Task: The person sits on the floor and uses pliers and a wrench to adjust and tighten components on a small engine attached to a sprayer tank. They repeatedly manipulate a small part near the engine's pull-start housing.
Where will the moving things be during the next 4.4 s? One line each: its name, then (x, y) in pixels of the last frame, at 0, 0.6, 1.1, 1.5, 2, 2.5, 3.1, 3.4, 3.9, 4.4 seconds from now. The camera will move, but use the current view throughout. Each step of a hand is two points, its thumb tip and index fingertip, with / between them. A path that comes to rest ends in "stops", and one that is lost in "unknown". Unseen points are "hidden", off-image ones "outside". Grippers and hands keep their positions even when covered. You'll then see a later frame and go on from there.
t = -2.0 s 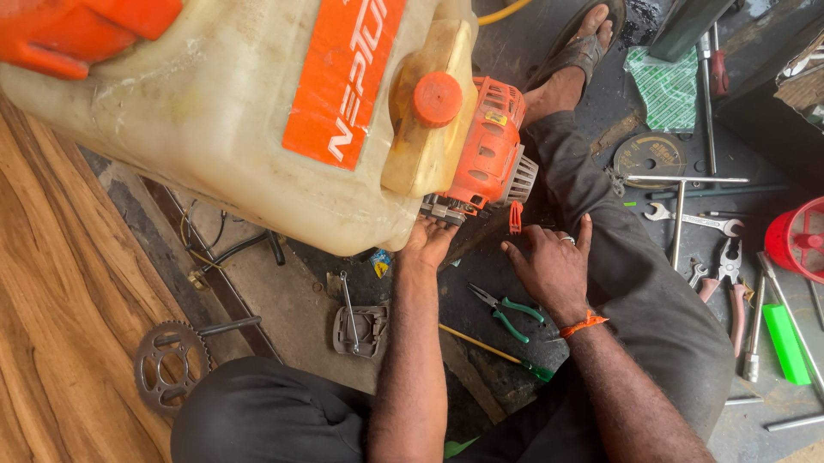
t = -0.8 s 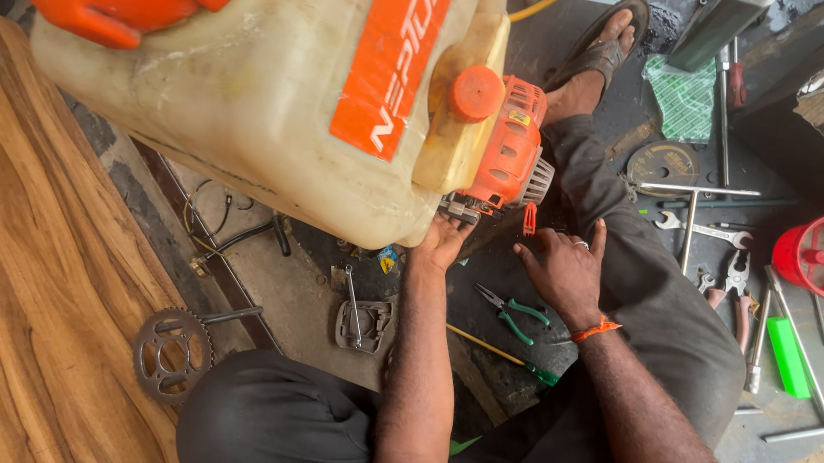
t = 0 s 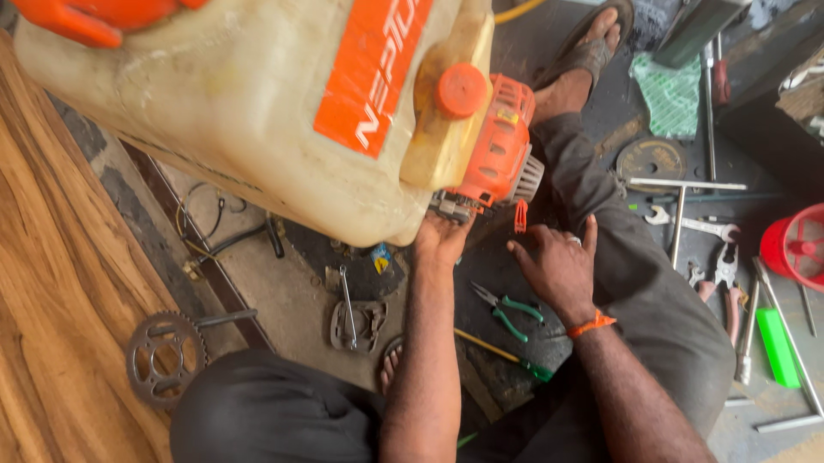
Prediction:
black and metal carburetor assembly: hidden (366, 237) (366, 237) (366, 237) (366, 237) (379, 226) (409, 272) (419, 262) (398, 257) (384, 258)
left hand: (423, 195)/(440, 188) (420, 192)/(435, 187) (427, 199)/(422, 189) (431, 199)/(427, 189) (425, 196)/(425, 192) (411, 226)/(363, 209) (416, 242)/(430, 251) (403, 234)/(437, 252) (401, 265)/(392, 238) (381, 267)/(374, 230)
right hand: (511, 244)/(530, 233) (517, 250)/(535, 237) (512, 249)/(535, 240) (485, 239)/(484, 207) (484, 264)/(494, 239) (493, 293)/(506, 272) (457, 268)/(463, 262) (455, 264)/(457, 263) (437, 276)/(444, 258) (398, 233)/(400, 219)

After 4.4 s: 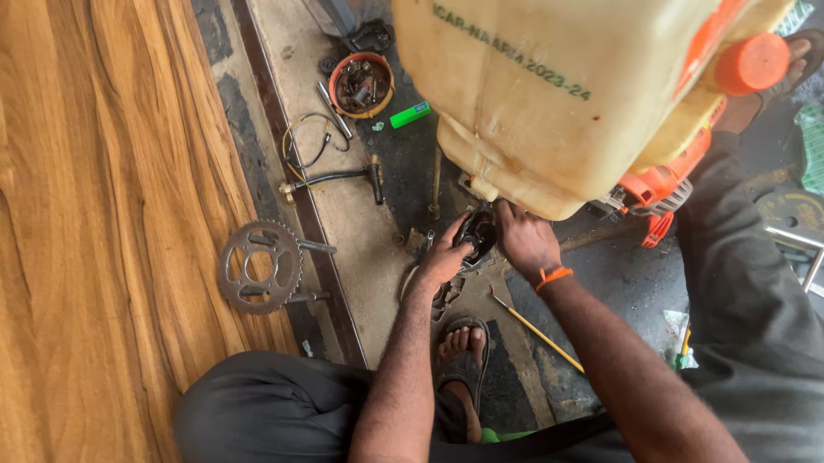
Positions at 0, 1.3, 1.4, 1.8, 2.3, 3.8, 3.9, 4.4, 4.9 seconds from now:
black and metal carburetor assembly: (476, 238) (451, 216) (451, 216) (451, 216) (451, 216) hidden hidden hidden hidden
left hand: (468, 246)/(467, 209) (424, 212)/(422, 213) (420, 218)/(416, 220) (520, 207)/(520, 201) (521, 191)/(520, 193) (527, 185)/(535, 189) (525, 187)/(533, 189) (528, 187)/(540, 192) (529, 187)/(540, 190)
right hand: (499, 216)/(502, 203) (542, 280)/(550, 258) (551, 288)/(555, 267) (551, 278)/(560, 253) (558, 281)/(567, 256) (565, 283)/(574, 259) stops

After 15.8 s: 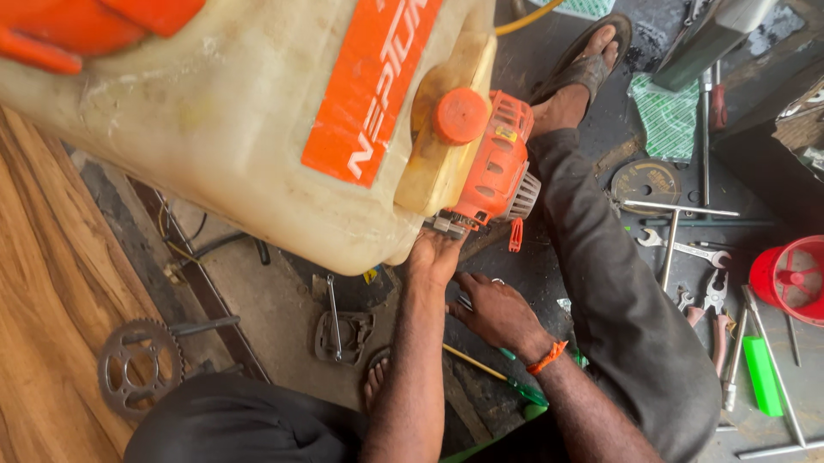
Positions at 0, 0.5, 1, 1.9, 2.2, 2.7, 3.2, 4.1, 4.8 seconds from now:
left hand: (417, 209)/(436, 199) (422, 203)/(443, 196) (425, 201)/(447, 193) (425, 199)/(447, 199) (423, 207)/(443, 208) (418, 191)/(440, 190) stops
right hand: (449, 309)/(461, 279) (448, 309)/(460, 278) (451, 303)/(463, 273) (498, 317)/(492, 298) (491, 316)/(503, 294) (482, 315)/(496, 295) (479, 311)/(494, 293) stops

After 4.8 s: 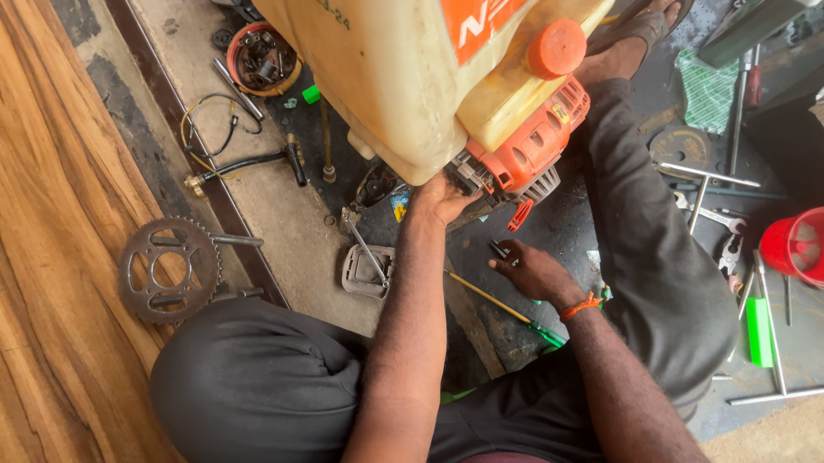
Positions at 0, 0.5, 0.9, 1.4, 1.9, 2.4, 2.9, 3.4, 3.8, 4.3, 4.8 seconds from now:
left hand: (440, 143)/(462, 145) (438, 143)/(455, 150) (438, 129)/(459, 131) (444, 146)/(459, 152) (436, 134)/(457, 135) (440, 151)/(456, 155) (467, 133)/(490, 141) (486, 112)/(513, 115) (485, 116)/(517, 116) (409, 127)/(427, 128) (441, 147)/(452, 153)
right hand: (491, 261)/(503, 246) (491, 258)/(501, 243) (492, 258)/(503, 243) (494, 260)/(506, 243) (493, 257)/(504, 242) (498, 260)/(507, 247) (513, 253)/(522, 233) (504, 245)/(515, 223) (437, 208)/(448, 165) (438, 306)/(512, 230) (501, 251)/(538, 207)

